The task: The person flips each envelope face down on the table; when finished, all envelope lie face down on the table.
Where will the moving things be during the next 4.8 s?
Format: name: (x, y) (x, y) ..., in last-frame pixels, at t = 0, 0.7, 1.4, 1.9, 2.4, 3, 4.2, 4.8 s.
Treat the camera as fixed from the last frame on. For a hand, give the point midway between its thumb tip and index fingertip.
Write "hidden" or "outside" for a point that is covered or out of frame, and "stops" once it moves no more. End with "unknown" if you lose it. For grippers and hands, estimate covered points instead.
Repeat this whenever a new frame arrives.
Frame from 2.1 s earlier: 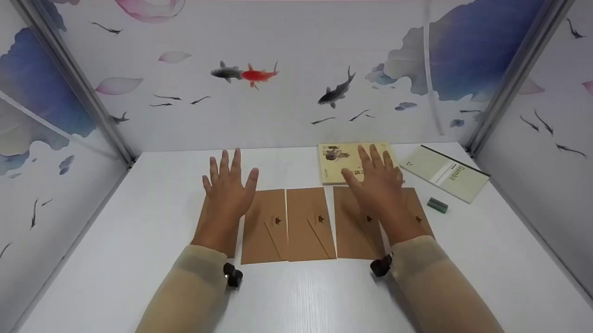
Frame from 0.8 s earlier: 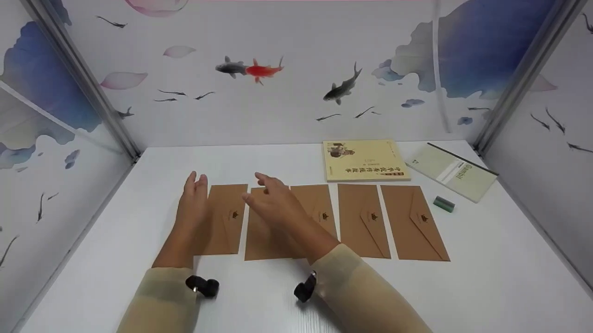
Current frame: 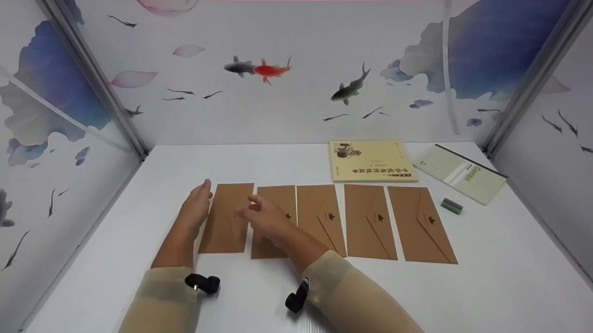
left hand: (212, 182) (213, 187) (243, 193) (233, 184) (219, 188) (211, 199) (261, 183) (263, 191)
right hand: (247, 203) (254, 206) (249, 196) (238, 204) (243, 207) (251, 204) (305, 186) (304, 191)

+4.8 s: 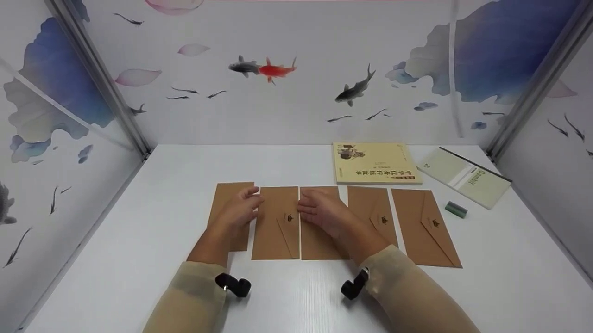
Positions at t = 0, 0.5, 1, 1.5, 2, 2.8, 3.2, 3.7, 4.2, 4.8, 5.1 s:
left hand: (266, 192) (265, 193) (278, 197) (290, 195) (284, 190) (263, 192) (260, 201) (257, 198) (293, 186) (308, 194) (311, 196)
right hand: (307, 192) (307, 192) (299, 192) (292, 193) (286, 198) (291, 202) (300, 195) (304, 193) (341, 182) (351, 191) (352, 193)

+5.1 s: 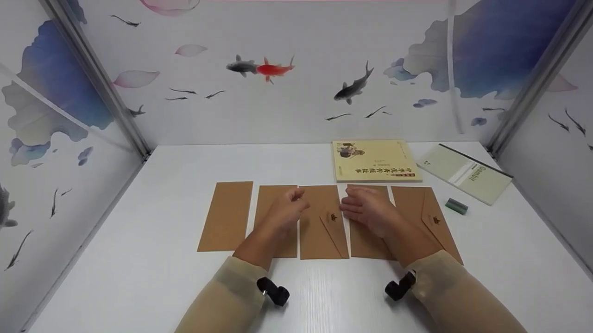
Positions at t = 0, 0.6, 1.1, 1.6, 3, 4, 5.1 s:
left hand: (310, 195) (312, 198) (319, 202) (333, 198) (324, 186) (306, 200) (346, 187)
right hand: (352, 191) (349, 195) (344, 194) (341, 189) (333, 195) (350, 191) (392, 181)

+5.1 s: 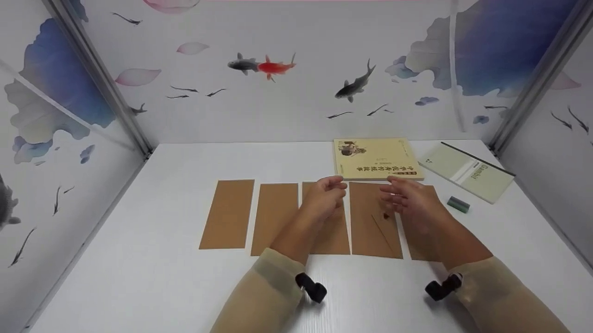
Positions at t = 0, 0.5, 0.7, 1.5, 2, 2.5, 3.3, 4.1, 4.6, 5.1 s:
left hand: (347, 185) (363, 195) (360, 196) (364, 201) (368, 203) (383, 207) (389, 194) (370, 196) (362, 201) (362, 199)
right hand: (394, 179) (406, 189) (403, 191) (405, 192) (401, 193) (391, 189) (383, 190) (389, 195) (401, 190) (405, 185)

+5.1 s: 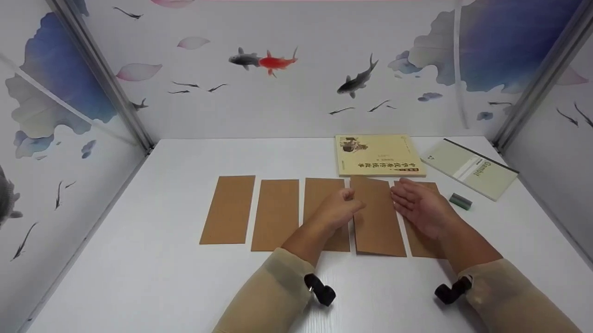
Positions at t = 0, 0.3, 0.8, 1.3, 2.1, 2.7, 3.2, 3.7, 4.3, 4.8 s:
left hand: (363, 195) (367, 191) (412, 195) (416, 205) (412, 204) (418, 209) (429, 214) (440, 208) (432, 198) (429, 202)
right hand: (407, 182) (417, 174) (457, 185) (469, 194) (463, 197) (460, 200) (452, 193) (439, 189) (428, 200) (432, 201)

